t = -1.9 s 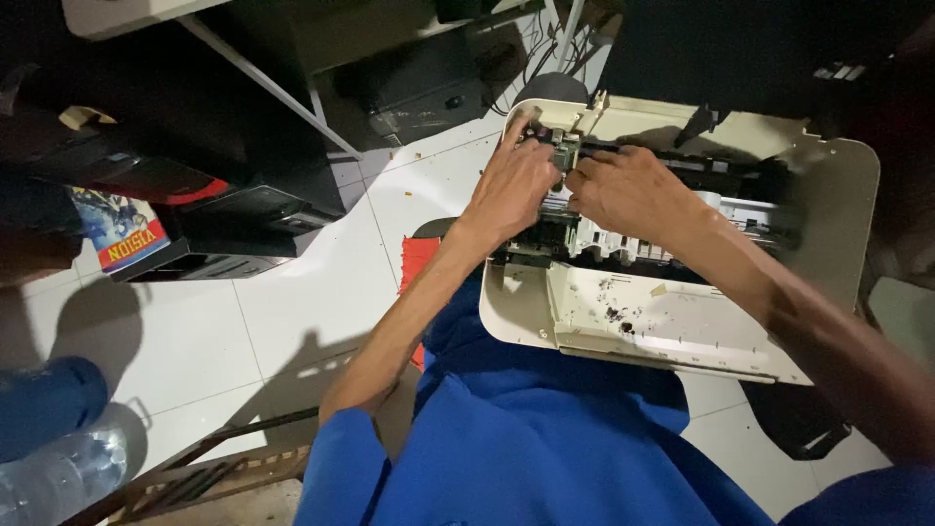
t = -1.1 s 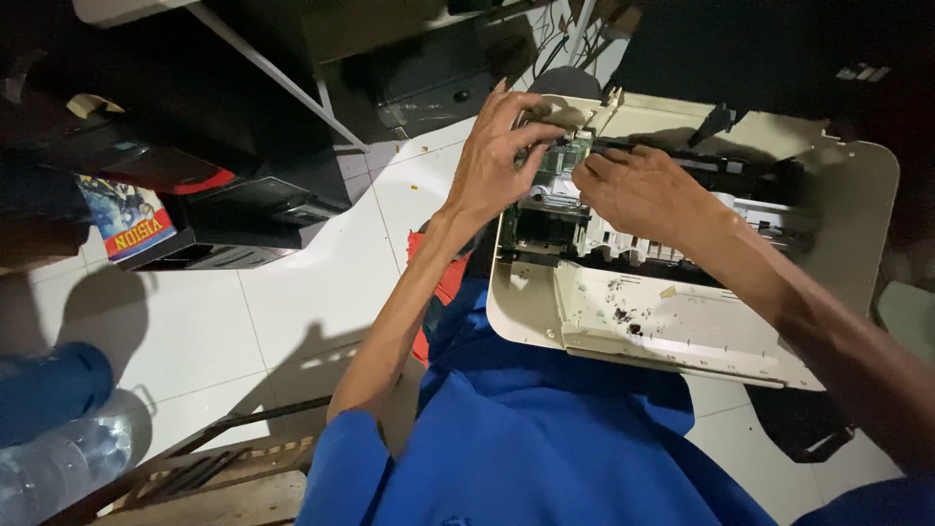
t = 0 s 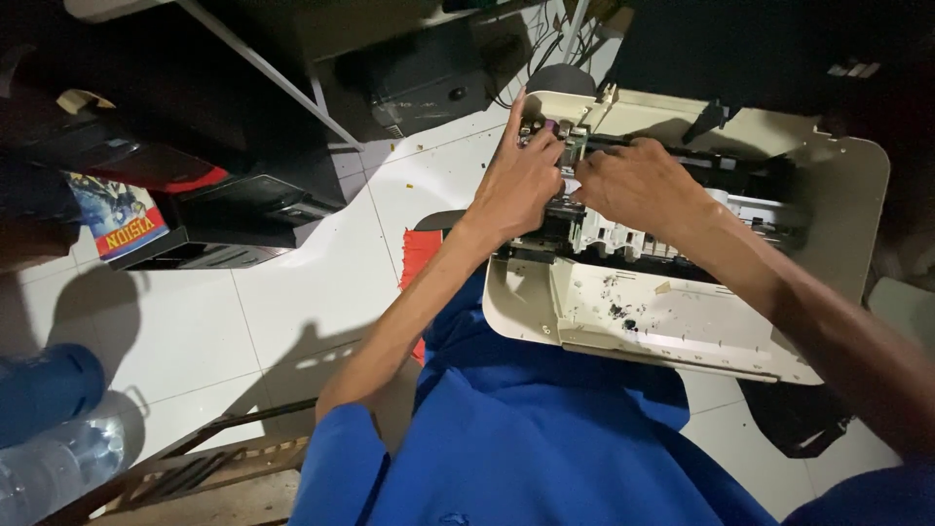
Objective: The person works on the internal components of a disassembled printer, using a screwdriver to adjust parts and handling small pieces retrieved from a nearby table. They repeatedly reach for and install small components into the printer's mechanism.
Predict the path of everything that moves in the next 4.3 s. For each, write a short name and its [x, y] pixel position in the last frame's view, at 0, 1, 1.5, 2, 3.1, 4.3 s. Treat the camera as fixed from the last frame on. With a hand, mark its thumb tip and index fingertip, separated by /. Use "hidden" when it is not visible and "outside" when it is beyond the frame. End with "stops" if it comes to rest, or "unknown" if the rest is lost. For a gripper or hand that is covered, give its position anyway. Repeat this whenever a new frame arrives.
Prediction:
right hand: [583, 182]/[602, 182] [583, 198]/[588, 185] [587, 186]/[599, 186] [583, 189]/[571, 168] [574, 193]/[578, 155] [575, 181]/[568, 201]

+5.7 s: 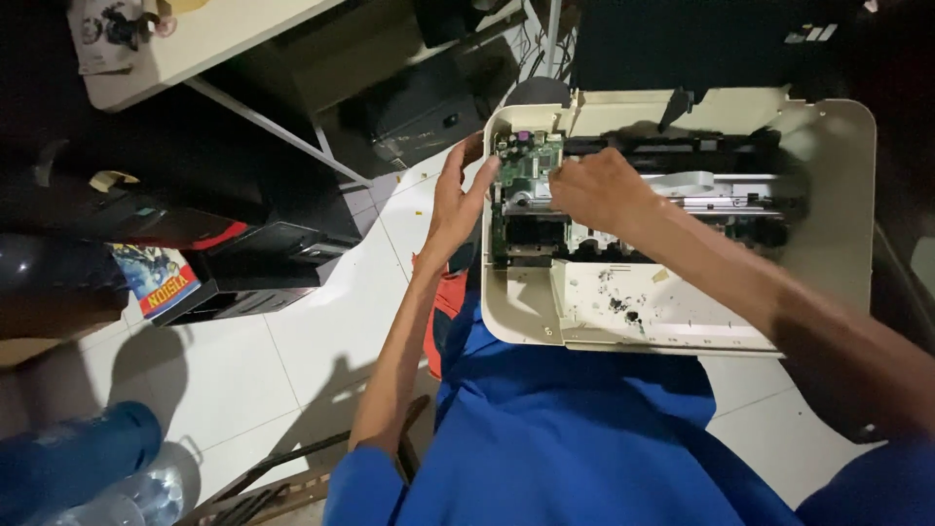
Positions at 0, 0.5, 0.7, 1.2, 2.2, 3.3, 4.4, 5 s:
left hand: [498, 156]/[482, 131] [497, 178]/[492, 139] [493, 177]/[489, 140] [494, 180]/[488, 141] [494, 175]/[488, 139] [504, 167]/[491, 141] [505, 174]/[493, 142] [501, 181]/[490, 149]
right hand: [565, 193]/[575, 196] [570, 199]/[578, 200] [565, 195]/[563, 184] [560, 196]/[554, 165] [558, 190]/[565, 183] [564, 190]/[572, 203] [551, 199]/[569, 193] [551, 197]/[571, 195]

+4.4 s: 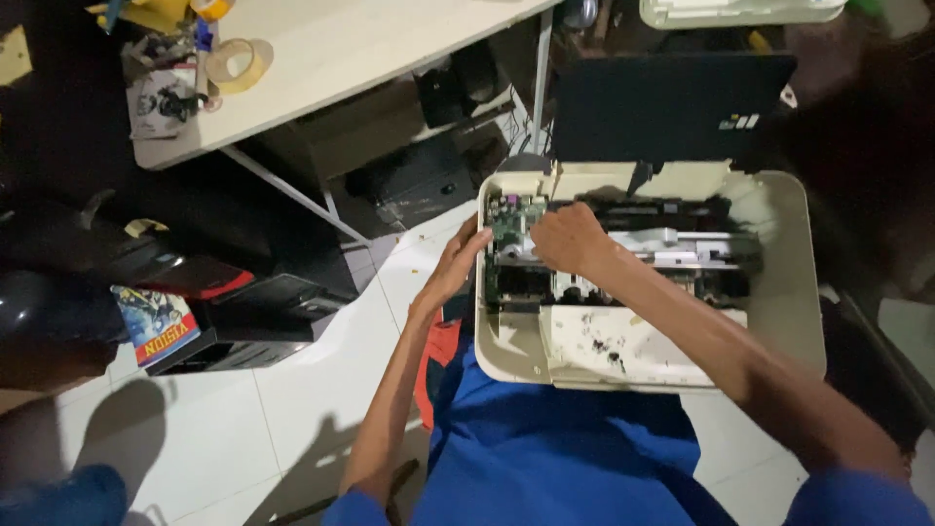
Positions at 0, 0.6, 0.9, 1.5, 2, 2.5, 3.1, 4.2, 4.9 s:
left hand: [497, 225]/[487, 200] [494, 230]/[484, 206] [490, 229]/[472, 200] [491, 229]/[481, 204] [477, 293]/[496, 269] [641, 473]/[656, 454] outside [500, 7]/[495, 28] outside
right hand: [538, 252]/[555, 247] [538, 250]/[556, 248] [543, 251]/[548, 241] [548, 252]/[556, 246] [543, 250]/[551, 244] [552, 248]/[564, 253] [556, 231]/[548, 246] [564, 267]/[559, 274] [584, 260]/[579, 261]

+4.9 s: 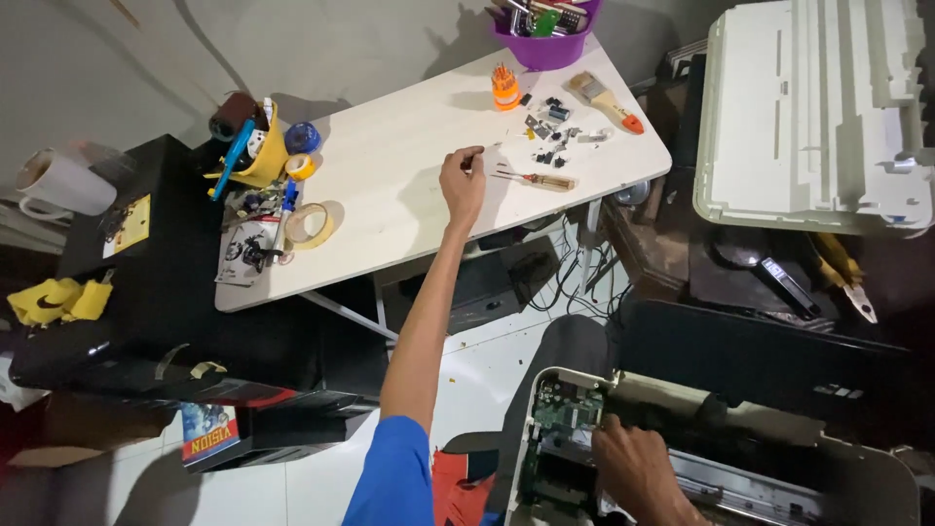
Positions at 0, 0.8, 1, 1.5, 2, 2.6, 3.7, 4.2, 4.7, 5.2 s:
red-handled screwdriver: hidden hidden [729, 472] [669, 462] [665, 464] [648, 447] [657, 336] [653, 333] [637, 222] [629, 237]
small metal screwdriver bit: hidden hidden hidden [572, 233] [577, 245] [575, 246] [598, 277] [553, 228] [496, 189] hidden
left hand: [476, 156]/[482, 148] [575, 147]/[570, 146] [569, 142]/[566, 140] [569, 236]/[577, 243] [575, 246]/[581, 261] [571, 246]/[576, 263] [595, 277]/[603, 287] [550, 231]/[542, 246] [497, 188]/[492, 196] [487, 165]/[486, 169]
right hand: [607, 451]/[603, 447] [698, 476]/[694, 461] [716, 472]/[710, 464] [659, 465]/[647, 449] [649, 465]/[639, 454] [641, 442]/[620, 434] [635, 327]/[642, 302] [628, 341]/[633, 311] [643, 226]/[631, 210] [618, 234]/[618, 234]

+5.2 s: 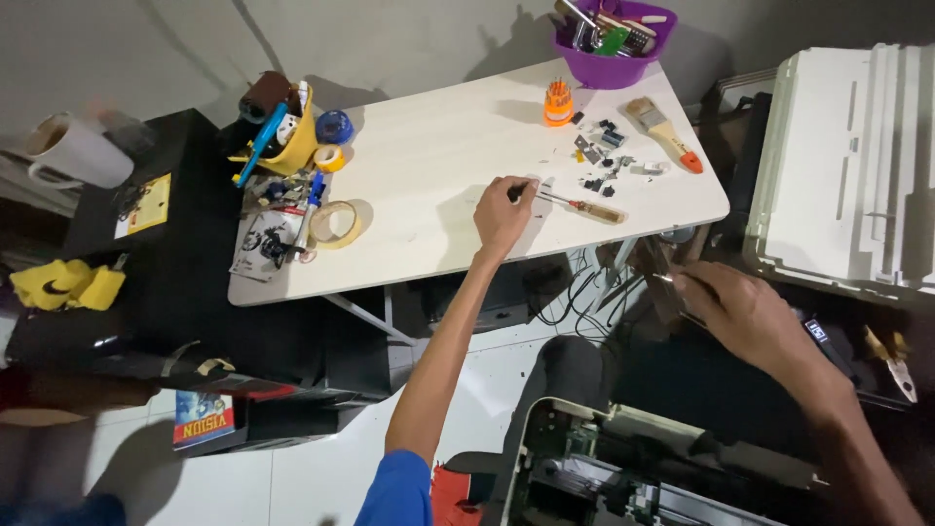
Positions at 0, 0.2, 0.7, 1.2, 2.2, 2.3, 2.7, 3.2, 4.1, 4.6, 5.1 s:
red-handled screwdriver: [690, 289] [696, 287] [735, 294] stops
small metal screwdriver bit: hidden hidden hidden hidden hidden hidden hidden hidden hidden [530, 153] [579, 182]
left hand: [534, 184]/[531, 186] [546, 169]/[547, 162] [578, 157]/[577, 152] [557, 177]/[559, 172] [556, 204]/[562, 182] [556, 206]/[562, 183] [558, 208]/[565, 187] [524, 189]/[526, 179] [537, 162]/[537, 163] [529, 159]/[530, 152] [579, 191]/[568, 151]
right hand: [680, 286]/[675, 283] [687, 287]/[683, 279] [727, 298]/[719, 289] [726, 298]/[719, 287] [724, 300]/[721, 288] [724, 300]/[720, 289] [725, 302]/[721, 286] [725, 305]/[722, 290] [722, 304]/[716, 287] stops

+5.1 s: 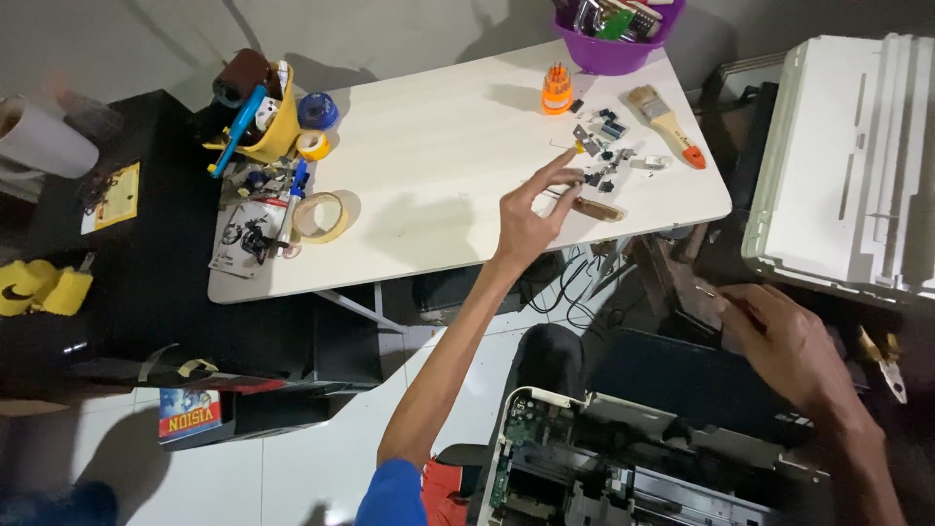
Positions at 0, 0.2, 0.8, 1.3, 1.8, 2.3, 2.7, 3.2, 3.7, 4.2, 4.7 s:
red-handled screwdriver: [735, 304] [736, 305] [739, 306] [745, 303] [762, 310] [753, 310] [750, 315] [729, 315] [760, 316] [750, 312] [763, 314]
small metal screwdriver bit: [581, 183] [593, 199] [599, 213] [625, 237] [682, 272] [699, 280] [701, 287] [674, 282] hidden hidden hidden
left hand: [581, 191]/[571, 150] [595, 207]/[572, 152] [598, 217]/[584, 171] [624, 242]/[609, 193] [679, 278]/[672, 233] [686, 286]/[692, 243] [686, 285]/[714, 255] [662, 286]/[683, 267] [518, 194]/[522, 186] [560, 168]/[562, 163] [601, 174]/[606, 148]
right hand: [728, 311]/[717, 293] [727, 311]/[720, 291] [731, 314]/[719, 294] [733, 309]/[728, 294] [741, 318]/[751, 293] [730, 315]/[734, 294] [731, 327]/[730, 305] [719, 321]/[722, 299] [744, 321]/[743, 303] [736, 318]/[735, 298] [747, 320]/[749, 300]

